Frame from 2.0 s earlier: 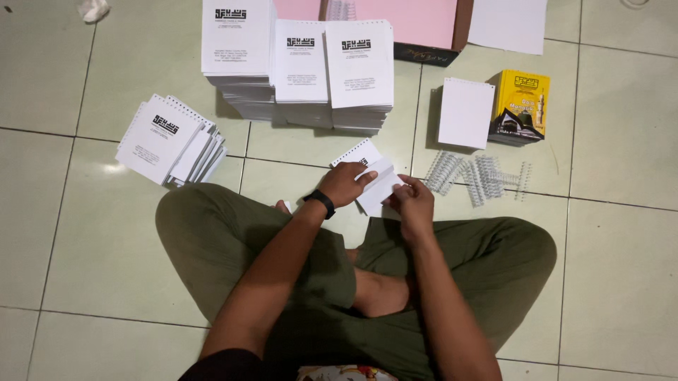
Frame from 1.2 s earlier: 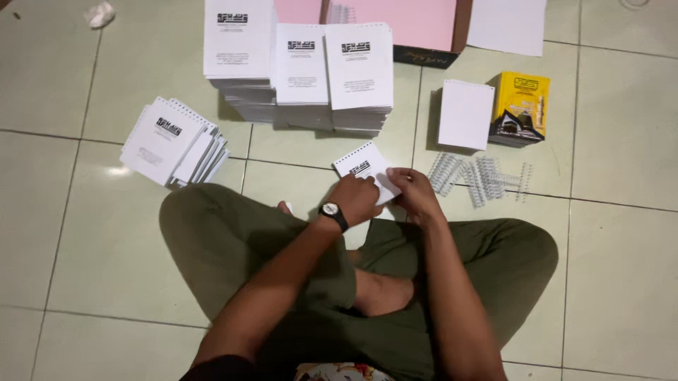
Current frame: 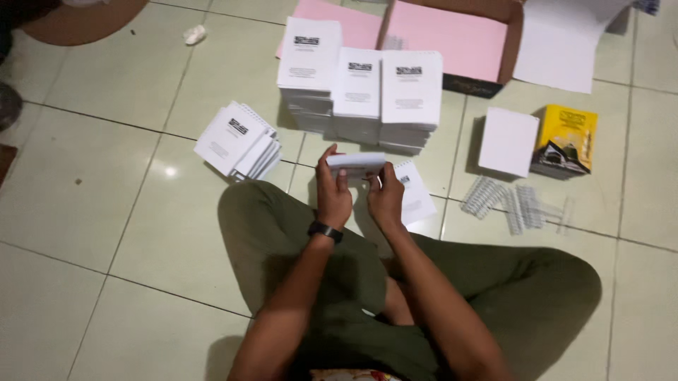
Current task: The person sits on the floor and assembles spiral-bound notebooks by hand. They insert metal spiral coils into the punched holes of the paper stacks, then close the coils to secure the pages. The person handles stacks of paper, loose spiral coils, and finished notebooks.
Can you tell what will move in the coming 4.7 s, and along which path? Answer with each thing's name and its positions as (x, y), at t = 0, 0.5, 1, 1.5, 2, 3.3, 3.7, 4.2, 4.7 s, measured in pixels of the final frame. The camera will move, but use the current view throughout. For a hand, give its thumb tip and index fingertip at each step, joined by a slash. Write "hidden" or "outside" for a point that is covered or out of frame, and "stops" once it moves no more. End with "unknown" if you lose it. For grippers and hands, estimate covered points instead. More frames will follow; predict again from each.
printed punched paper stack: (356, 165) (350, 168) (391, 188) (427, 204) (424, 200) (411, 194) stops
yellow notebook cover: (566, 139) (566, 139) (566, 139) (566, 139) (582, 136) (411, 198) stops
left hand: (341, 172)/(333, 148) (333, 172)/(331, 160) (386, 187)/(377, 179) (422, 194)/(422, 181) (422, 191)/(419, 177) (408, 184)/(407, 177) stops
right hand: (374, 175)/(375, 169) (365, 177)/(364, 174) (398, 207)/(402, 201) (561, 154)/(623, 158) (563, 157)/(614, 153) (424, 215)/(439, 208) (484, 176)/(500, 145) (499, 165)/(494, 155) (518, 165)/(512, 149)

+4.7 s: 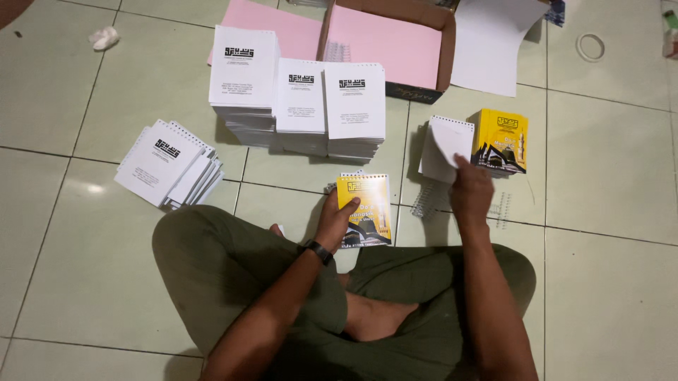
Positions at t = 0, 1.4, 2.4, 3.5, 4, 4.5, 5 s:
printed punched paper stack: (364, 210) (367, 207) (370, 211) (381, 239) (383, 244) (386, 252) (385, 265)
blank white punched cover: (444, 151) (367, 210) (370, 211) (381, 239) (383, 244) (386, 252) (385, 265)
metal spiral coil: (503, 210) (503, 210) (503, 208) (397, 205) (408, 214) (414, 224) (419, 246)
left hand: (359, 199)/(357, 193) (352, 211)/(352, 202) (363, 208)/(359, 198) (380, 232)/(383, 220) (381, 238)/(386, 225) (389, 245)/(389, 238) (383, 257)/(386, 249)
right hand: (460, 170)/(454, 156) (384, 227)/(383, 197) (498, 213)/(511, 208) (399, 212)/(401, 199) (401, 222)/(404, 211) (406, 224)/(403, 211) (399, 225)/(400, 228)

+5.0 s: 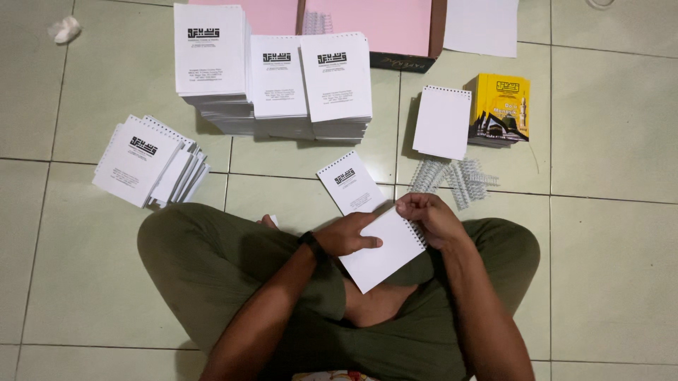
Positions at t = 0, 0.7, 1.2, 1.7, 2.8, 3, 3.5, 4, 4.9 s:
printed punched paper stack: (381, 249) (377, 247) (374, 244) (369, 240) (364, 231) (363, 229) (362, 230) (362, 232) (367, 240)
blank white punched cover: (381, 249) (377, 247) (374, 244) (369, 240) (364, 231) (363, 229) (362, 230) (362, 232) (367, 240)
metal spiral coil: (413, 229) (407, 227) (404, 219) (396, 214) (388, 202) (387, 200) (386, 199) (387, 201) (396, 214)
left hand: (379, 241)/(382, 232) (379, 240)/(387, 228) (375, 233)/(379, 224) (371, 232)/(373, 224) (364, 222)/(366, 213) (363, 220)/(363, 212) (363, 222)/(360, 214) (365, 221)/(364, 213) (369, 236)/(379, 213)

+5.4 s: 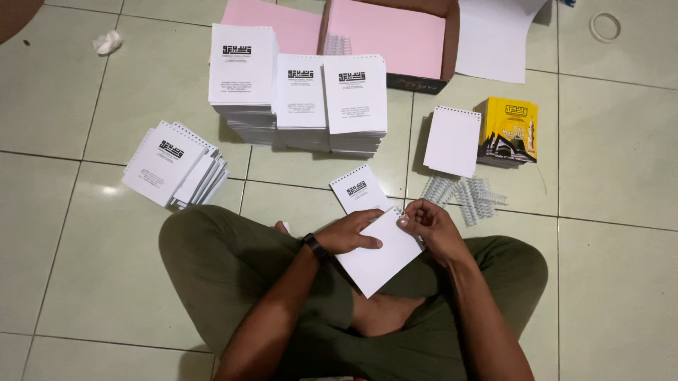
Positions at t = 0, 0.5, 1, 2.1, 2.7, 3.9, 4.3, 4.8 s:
metal spiral coil: (410, 229) (416, 239) (414, 237) (405, 225) (402, 212) (411, 232) (412, 233) (416, 238)
left hand: (383, 247)/(393, 224) (383, 254)/(397, 227) (383, 254)/(398, 226) (378, 246)/(389, 222) (377, 233)/(387, 209) (383, 249)/(392, 226) stops
right hand: (398, 224)/(403, 213) (400, 225)/(394, 223) (398, 224)/(398, 219) (405, 239)/(407, 232) (410, 230)/(414, 220) (401, 227)/(396, 223) stops

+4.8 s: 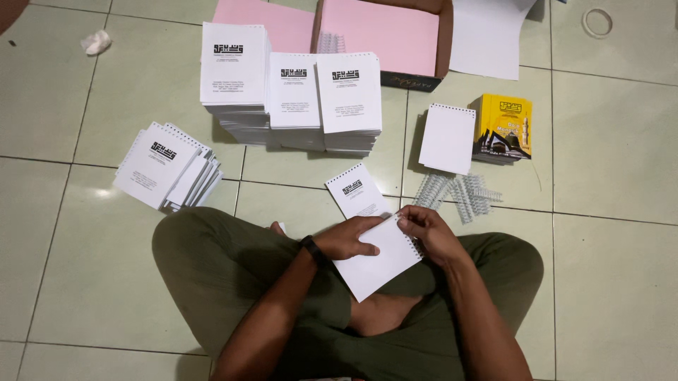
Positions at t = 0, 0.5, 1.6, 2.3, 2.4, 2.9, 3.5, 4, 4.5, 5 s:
printed punched paper stack: (377, 257) (375, 254) (370, 243) (371, 243) (370, 242) (380, 280) (384, 354) (398, 289) (439, 245) (533, 213)
blank white punched cover: (377, 257) (375, 254) (370, 243) (371, 243) (370, 242) (380, 280) (384, 354) (398, 291) (439, 245) (533, 213)
metal spiral coil: (411, 237) (408, 235) (395, 213) (397, 213) (397, 212) (438, 297) outside (432, 277) (451, 204) (545, 187)
left hand: (378, 252)/(392, 227) (379, 252)/(387, 223) (370, 237)/(381, 213) (369, 237)/(380, 216) (370, 235)/(379, 214) (388, 294)/(399, 286) outside/(388, 364) (383, 290)/(379, 272) (412, 267)/(404, 255) (353, 208)/(354, 211)
right hand: (393, 223)/(393, 224) (392, 226)/(398, 224) (398, 222)/(399, 219) (399, 221)/(399, 217) (398, 222)/(401, 218) (437, 320)/(428, 308) (459, 332)/(460, 349) (443, 276)/(449, 269) (451, 243)/(454, 227) (536, 212)/(557, 207)

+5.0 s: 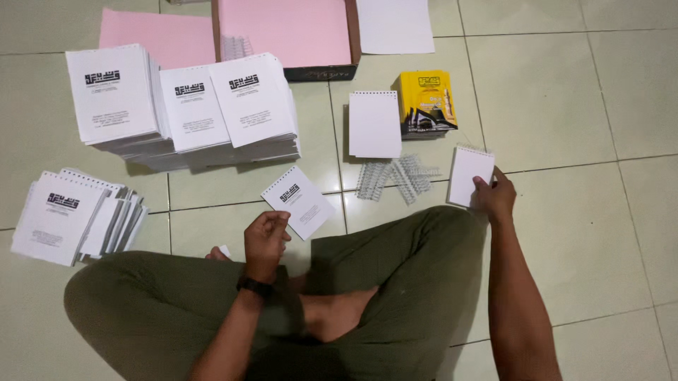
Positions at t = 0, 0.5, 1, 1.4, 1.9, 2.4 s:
metal spiral coil: (476, 150) (462, 150) stops
printed punched paper stack: (59, 217) (59, 217) (51, 214) (76, 202) outside (299, 186)
left hand: (285, 215)/(288, 217) (272, 226)/(274, 223) (39, 236)/(48, 227) (62, 235)/(64, 222) outside (274, 198)/(262, 187)
right hand: (473, 177)/(491, 167) (454, 170)/(474, 157) (130, 225)/(136, 205) (96, 197)/(109, 184) (17, 229)/(8, 211) (307, 200)/(307, 179)

